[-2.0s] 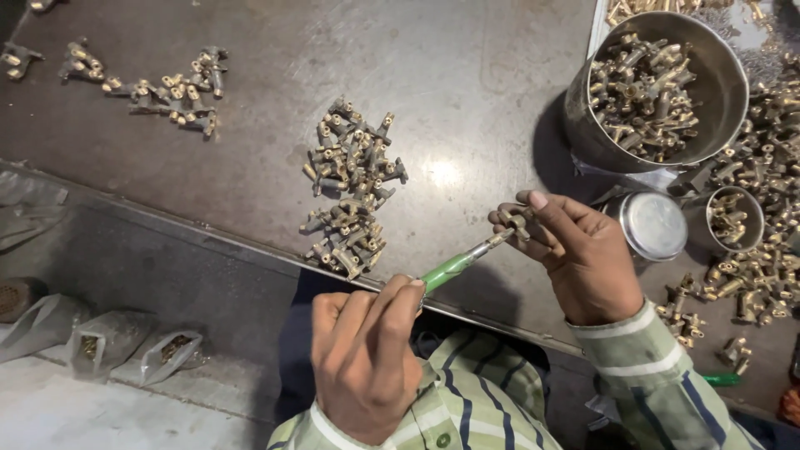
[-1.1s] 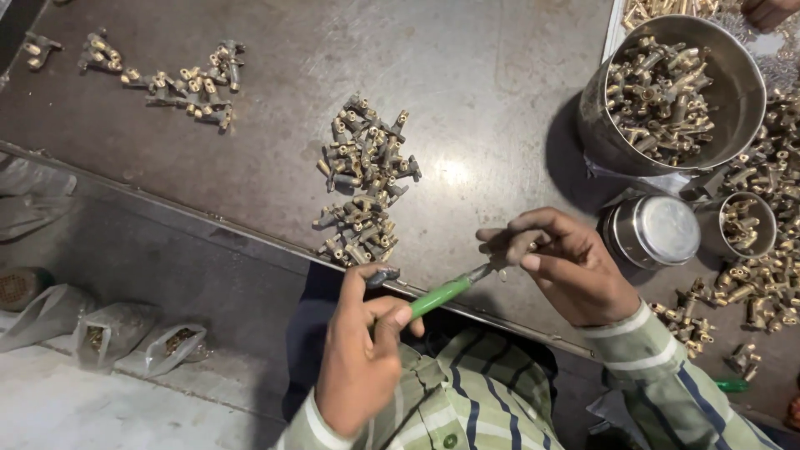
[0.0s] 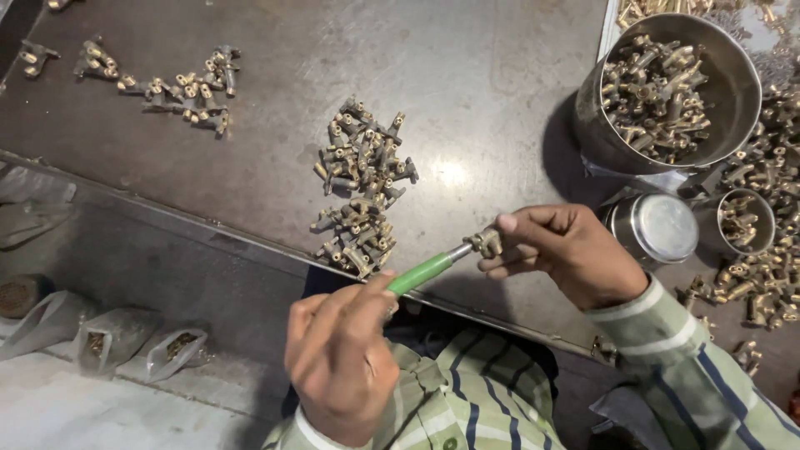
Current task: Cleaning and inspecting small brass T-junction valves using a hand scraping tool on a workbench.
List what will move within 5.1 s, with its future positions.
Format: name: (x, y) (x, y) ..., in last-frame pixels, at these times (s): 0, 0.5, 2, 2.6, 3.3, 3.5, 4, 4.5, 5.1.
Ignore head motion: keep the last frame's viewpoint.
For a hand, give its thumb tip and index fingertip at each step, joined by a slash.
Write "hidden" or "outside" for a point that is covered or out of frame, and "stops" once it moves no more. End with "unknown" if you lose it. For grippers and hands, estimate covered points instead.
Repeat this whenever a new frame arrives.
green-handled scraping tool: (421, 273) (427, 291) (442, 285) (439, 278) (432, 274) (442, 269) (488, 248) (349, 261) (361, 258)
brass T-junction valve: (488, 243) (504, 239) (509, 241) (500, 231) (492, 229) (503, 248) hidden hidden hidden
brass T-junction valve: (394, 127) (394, 127) (394, 127) (394, 127) (394, 127) (394, 127) (394, 127) (402, 136) (421, 160)
left hand: (383, 298)/(377, 282) (404, 307)/(383, 267) (427, 296)/(407, 259) (423, 287)/(417, 254) (421, 286)/(406, 262) (432, 269)/(424, 232) (467, 266)/(470, 218) (337, 285)/(308, 253) (352, 274)/(325, 241)
right hand: (519, 214)/(494, 229) (530, 223)/(507, 209) (546, 225)/(500, 213) (516, 230)/(503, 218) (513, 229)/(492, 221) (543, 224)/(507, 223) (519, 226)/(504, 221) (404, 138)/(405, 125) (432, 153)/(427, 141)

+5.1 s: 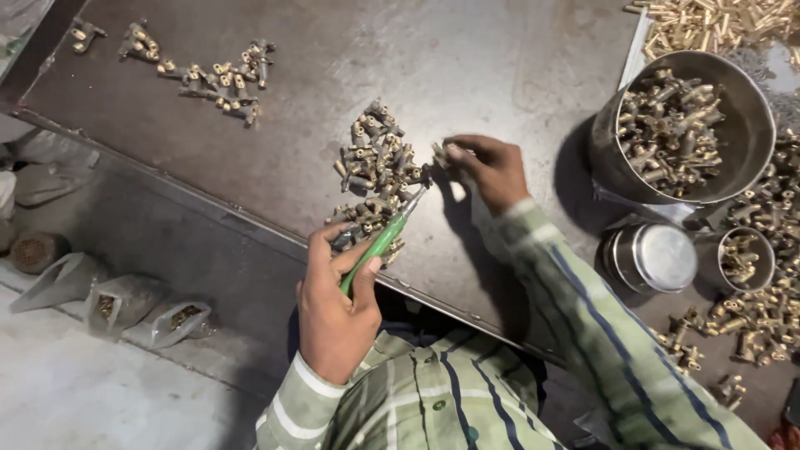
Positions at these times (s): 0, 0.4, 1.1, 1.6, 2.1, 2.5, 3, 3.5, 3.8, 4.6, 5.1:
green-handled scraping tool: (381, 243) (436, 235) (359, 310) (432, 280) (528, 309) (566, 345) (556, 337) (434, 256) (469, 256) (458, 260) (463, 270)
brass T-junction valve: (444, 156) (475, 205) (391, 276) (510, 236) hidden hidden hidden (525, 239) (536, 221) (524, 227) (526, 229)
left hand: (371, 257)/(349, 223) (410, 270)/(418, 236) (355, 329)/(340, 302) (417, 289)/(404, 253) (460, 304)/(442, 233) (427, 287)/(493, 236) (421, 272)/(480, 220) (413, 267)/(399, 236) (439, 277)/(444, 252) (437, 281)/(431, 244) (451, 274)/(446, 245)
right hand: (452, 152)/(448, 140) (487, 204)/(478, 190) (466, 232)/(452, 219) (527, 205)/(505, 192) (515, 262)/(500, 236) (523, 285)/(498, 261) (520, 271)/(492, 256) (516, 223)/(487, 210) (552, 207)/(533, 196) (531, 224)/(517, 207) (531, 224)/(517, 218)

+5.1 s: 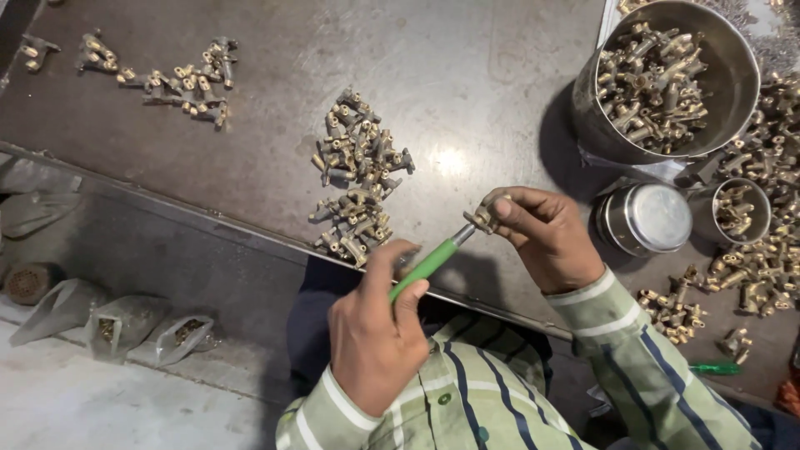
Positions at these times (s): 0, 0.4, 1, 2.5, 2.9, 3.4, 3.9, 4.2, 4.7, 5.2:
green-handled scraping tool: (429, 264) (425, 268) (419, 253) (408, 254) (385, 260) (376, 257) (424, 252) (382, 301) (394, 297) (436, 285)
brass T-junction valve: (486, 215) (504, 195) (478, 217) hidden hidden hidden hidden hidden hidden hidden
brass T-junction valve: (402, 161) (402, 161) (402, 161) (402, 161) (402, 161) (468, 179) (467, 224) (432, 253) (427, 249) (472, 241)
left hand: (418, 269)/(407, 240) (415, 278)/(401, 245) (390, 270)/(399, 257) (395, 269)/(370, 231) (370, 279)/(348, 247) (363, 270)/(338, 240) (398, 280)/(407, 237) (382, 312)/(353, 273) (385, 309)/(358, 277) (426, 301)/(407, 262)
right hand: (506, 206)/(492, 201) (522, 192)/(507, 189) (498, 203)/(482, 205) (698, 85)/(710, 67) (404, 162)/(418, 155) (481, 178)/(469, 159) (473, 238)/(452, 210) (442, 269)/(413, 221) (434, 241)/(423, 227) (481, 226)/(466, 204)

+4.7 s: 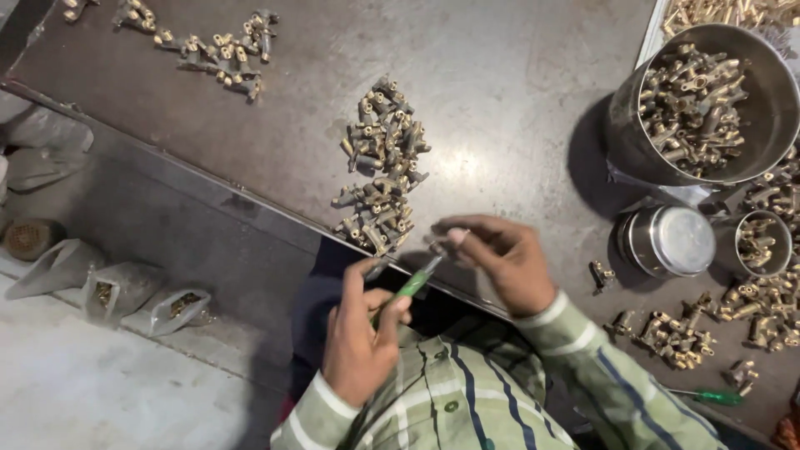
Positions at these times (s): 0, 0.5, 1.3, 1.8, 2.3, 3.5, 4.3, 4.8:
green-handled scraping tool: (410, 288) (455, 280) (433, 283) (521, 278) (567, 333) (444, 251) (445, 265) (454, 262)
brass T-junction valve: (449, 244) (511, 232) (516, 211) hidden hidden (562, 188) (544, 223) (520, 214)
left hand: (401, 298)/(376, 263) (445, 294)/(428, 254) (419, 289)/(409, 257) (471, 279)/(441, 218) (473, 273)/(502, 198) (419, 264)/(403, 228) (411, 278)/(403, 238) (435, 282)/(428, 252)
right hand: (457, 236)/(446, 221) (510, 226)/(496, 203) (530, 200)/(511, 182) (541, 232)/(504, 221) (537, 279)/(514, 243) (584, 182)/(557, 171) (547, 237)/(531, 194) (529, 211)/(510, 196)

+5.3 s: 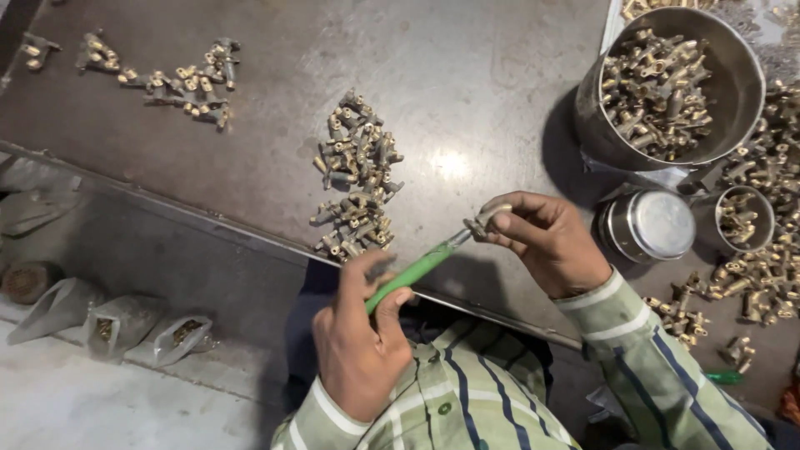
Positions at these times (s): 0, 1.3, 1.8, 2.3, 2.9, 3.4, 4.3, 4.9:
green-handled scraping tool: (418, 269) (429, 262) (415, 279) (411, 275) (521, 224) (365, 274) (428, 253) (346, 326)
brass T-junction valve: (485, 221) (493, 220) (483, 225) (480, 235) (614, 184) hidden hidden hidden
brass T-junction valve: (391, 190) (391, 190) (391, 190) (391, 190) (391, 190) (391, 190) (456, 223) (377, 284)
left hand: (393, 281)/(382, 252) (412, 284)/(402, 258) (407, 293)/(389, 249) (391, 292)/(389, 262) (496, 251)/(489, 192) (360, 291)/(335, 248) (400, 300)/(409, 242) (339, 340)/(322, 315)
right hand: (503, 220)/(489, 212) (527, 185)/(491, 194) (507, 217)/(485, 196) (492, 245)/(481, 228) (527, 236)/(514, 232) (447, 222)/(443, 213) (465, 243)/(466, 228) (432, 241)/(424, 234)

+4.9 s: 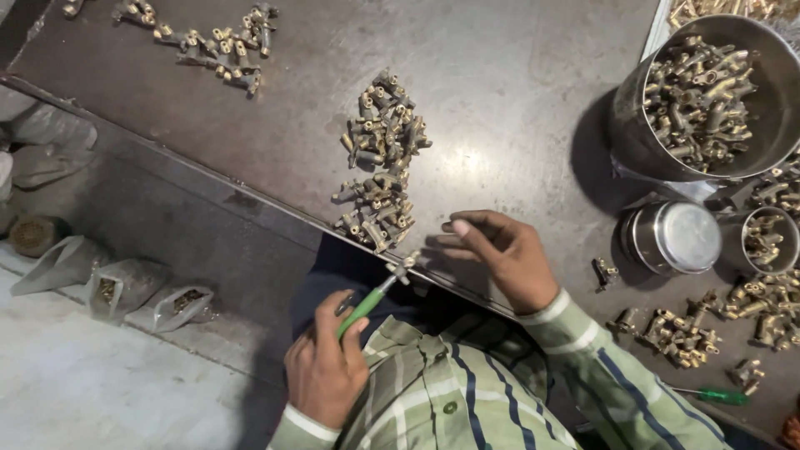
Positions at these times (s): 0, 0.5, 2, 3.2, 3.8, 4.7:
green-handled scraping tool: (365, 305) (458, 276) (479, 245) (449, 260) (458, 261) (460, 262)
brass T-junction valve: (404, 266) (508, 276) hidden (528, 218) stops
left hand: (356, 318)/(342, 291) (447, 271)/(434, 231) (479, 278)/(439, 218) (427, 267)/(418, 223) (441, 273)/(433, 228) (448, 280)/(438, 244)
right hand: (461, 230)/(451, 222) (500, 247)/(476, 241) (494, 219)/(481, 210) (550, 207)/(529, 190) (544, 215)/(526, 202) (543, 224)/(524, 207)

